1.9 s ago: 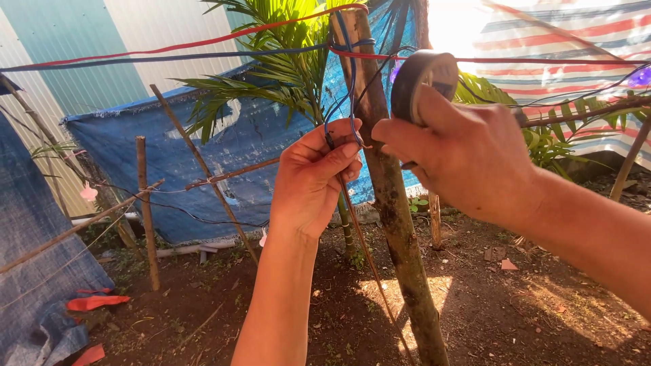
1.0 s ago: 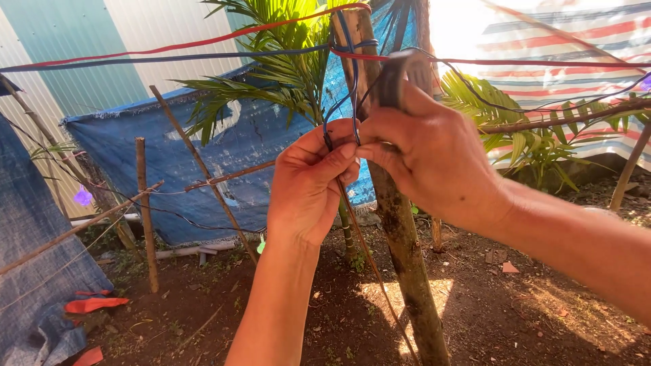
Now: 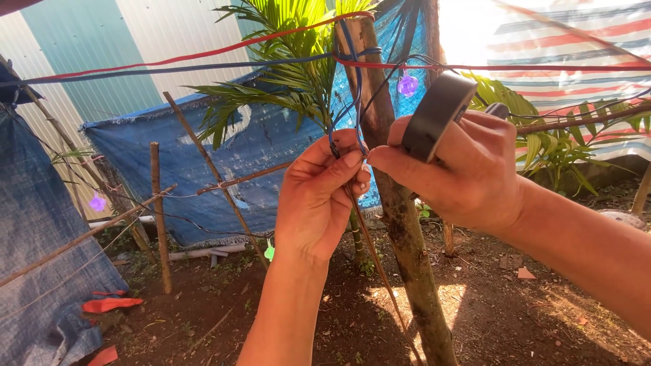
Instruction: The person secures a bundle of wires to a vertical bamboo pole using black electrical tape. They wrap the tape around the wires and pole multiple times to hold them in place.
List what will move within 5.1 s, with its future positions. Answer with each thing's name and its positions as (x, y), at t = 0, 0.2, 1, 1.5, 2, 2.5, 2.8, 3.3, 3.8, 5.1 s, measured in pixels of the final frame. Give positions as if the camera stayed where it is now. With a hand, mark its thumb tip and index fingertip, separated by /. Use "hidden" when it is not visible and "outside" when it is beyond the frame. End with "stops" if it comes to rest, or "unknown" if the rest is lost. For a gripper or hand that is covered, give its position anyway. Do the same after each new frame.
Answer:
black electrical tape roll: (439, 115) (434, 113) (415, 132) (406, 142) (387, 134) (392, 150) (391, 143) (409, 105) (406, 126) (356, 107)
black-handled knife: (494, 112) (486, 110) (495, 114) (500, 116) (489, 112) (501, 118) (506, 121) (505, 145) (504, 167) (458, 112)
bundle of blue, black and orange wires: (348, 165) (345, 163) (354, 161) (343, 162) (343, 162) (343, 162) (344, 161) (344, 159) (335, 164) (329, 170)
left hand: (356, 158)/(355, 137) (354, 158)/(353, 137) (367, 156)/(359, 139) (352, 159)/(350, 145) (355, 159)/(354, 146) (354, 159)/(351, 145) (355, 158)/(353, 145) (352, 163)/(349, 139) (345, 170)/(344, 145) (348, 185)/(341, 163)
right hand: (386, 147)/(377, 153) (383, 146)/(370, 150) (377, 154)/(382, 168) (387, 161)/(363, 168) (377, 152)/(373, 160) (383, 159)/(380, 167) (381, 158)/(376, 161) (368, 162)/(366, 162) (397, 177)/(356, 160) (372, 152)/(366, 154)

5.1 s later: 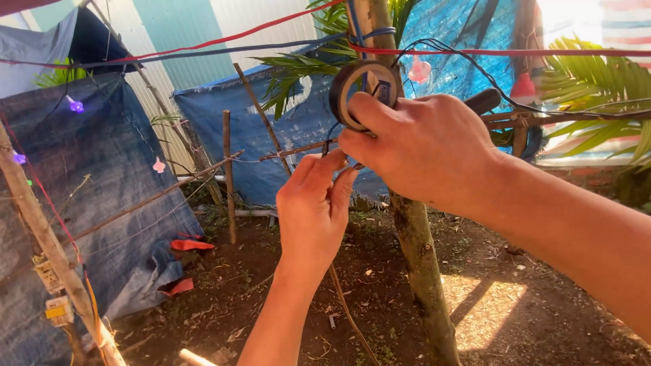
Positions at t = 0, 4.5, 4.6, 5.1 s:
bundle of blue, black and orange wires: (333, 158) (369, 173) stops

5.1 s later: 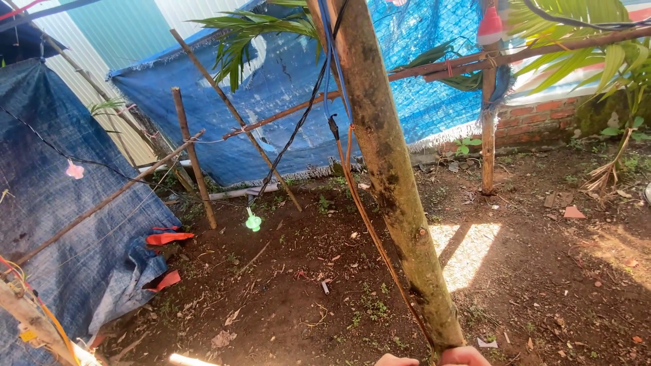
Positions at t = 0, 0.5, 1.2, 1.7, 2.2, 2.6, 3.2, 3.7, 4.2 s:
black electrical tape roll: hidden hidden (427, 215) (344, 180) (341, 175) (335, 174) (332, 178) (336, 182) (323, 177)
black-handled knife: hidden hidden hidden (363, 149) (360, 152) (335, 134) hidden hidden (462, 62)
bundle of blue, black and orange wires: (341, 137) (341, 137) (329, 127) (312, 131) (317, 126) (309, 126) (306, 126) (306, 127) (297, 125)

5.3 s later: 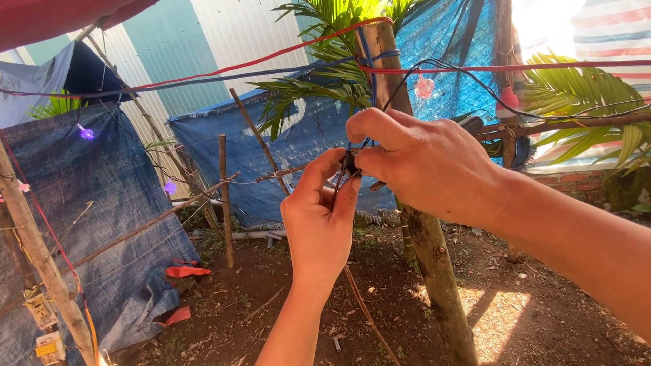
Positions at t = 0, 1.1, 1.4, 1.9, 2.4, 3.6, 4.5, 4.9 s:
black electrical tape roll: (351, 163) (361, 147) (357, 148) (375, 170) (373, 190) (382, 194) (350, 150) (364, 156)
black-handled knife: (468, 128) hidden hidden (425, 171) (520, 188) (504, 188) (473, 179) (487, 161)
bundle of blue, black and orange wires: (343, 173) (340, 158) (334, 153) (348, 159) (346, 163) (351, 159) (337, 164) (346, 166)
left hand: (354, 183)/(341, 151) (341, 165)/(347, 161) (335, 153)/(337, 153) (358, 175)/(350, 152) (352, 174)/(362, 166) (378, 170)/(358, 182) (340, 178)/(346, 168) (350, 179)/(345, 176)
right hand: (385, 160)/(379, 165) (373, 174)/(375, 152) (372, 178)/(374, 165) (380, 204)/(414, 199) (402, 213)/(379, 183) (380, 211)/(400, 196) (364, 184)/(369, 162) (359, 153)/(375, 142)

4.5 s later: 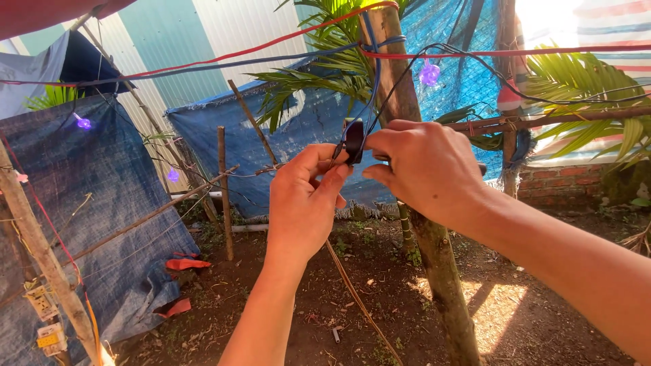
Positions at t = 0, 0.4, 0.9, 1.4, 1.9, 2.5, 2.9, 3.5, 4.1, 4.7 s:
black electrical tape roll: (353, 140) (367, 147) (387, 150) (371, 143) (369, 149) (398, 173) (400, 179) (404, 170) (379, 149) (349, 142)
black-handled knife: (478, 170) (493, 152) (468, 149) (445, 148) (422, 146) (452, 167) (457, 168) (435, 183) (419, 152) (424, 180)
bundle of blue, black and orange wires: (340, 155) (349, 156) (371, 162) (356, 159) (346, 153) (354, 152) (357, 158) (363, 151) (346, 149) (348, 157)
left hand: (343, 169)/(349, 158) (353, 170)/(348, 167) (383, 178)/(374, 182) (363, 171)/(350, 140) (351, 159)/(345, 149) (370, 159)/(377, 155) (376, 163)/(381, 166) (395, 152)/(374, 172) (355, 155)/(360, 166) (360, 165)/(358, 168)
right hand: (367, 175)/(372, 152) (362, 143)/(379, 132) (385, 159)/(388, 121) (386, 158)/(372, 134) (381, 180)/(383, 164) (420, 195)/(408, 178) (414, 199)/(402, 192) (402, 195)/(419, 193) (380, 174)/(385, 163) (371, 152)/(361, 151)

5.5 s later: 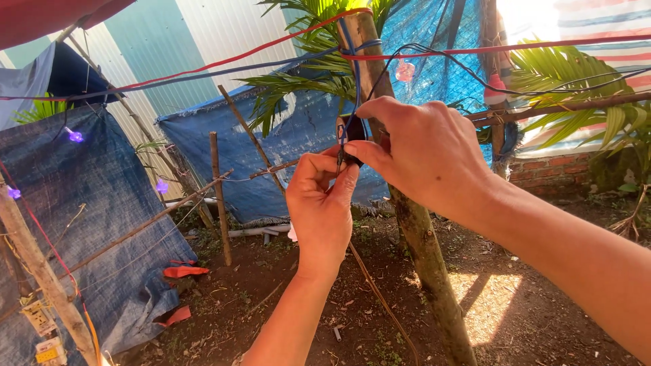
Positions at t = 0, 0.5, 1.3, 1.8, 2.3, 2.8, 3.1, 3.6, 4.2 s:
black electrical tape roll: (352, 137) (348, 134) (345, 140) (387, 171) (382, 170) (365, 164) (366, 160) (364, 153) (371, 160)
black-handled knife: hidden hidden (383, 131) (437, 174) (440, 132) (402, 194) (396, 226) (397, 223) (393, 218)
left hand: (354, 168)/(343, 174) (360, 172)/(354, 176) (329, 145)/(329, 122) (356, 159)/(368, 160) (354, 160)/(354, 160) (343, 159)/(338, 153) (346, 158)/(343, 152) (349, 161)/(351, 151) (347, 157)/(360, 151)
right hand: (352, 147)/(364, 114) (370, 140)/(371, 123) (369, 155)/(362, 146) (419, 198)/(400, 179) (431, 141)/(411, 123) (389, 172)/(365, 154) (365, 189)/(354, 185) (369, 187)/(357, 159) (364, 183)/(354, 182)

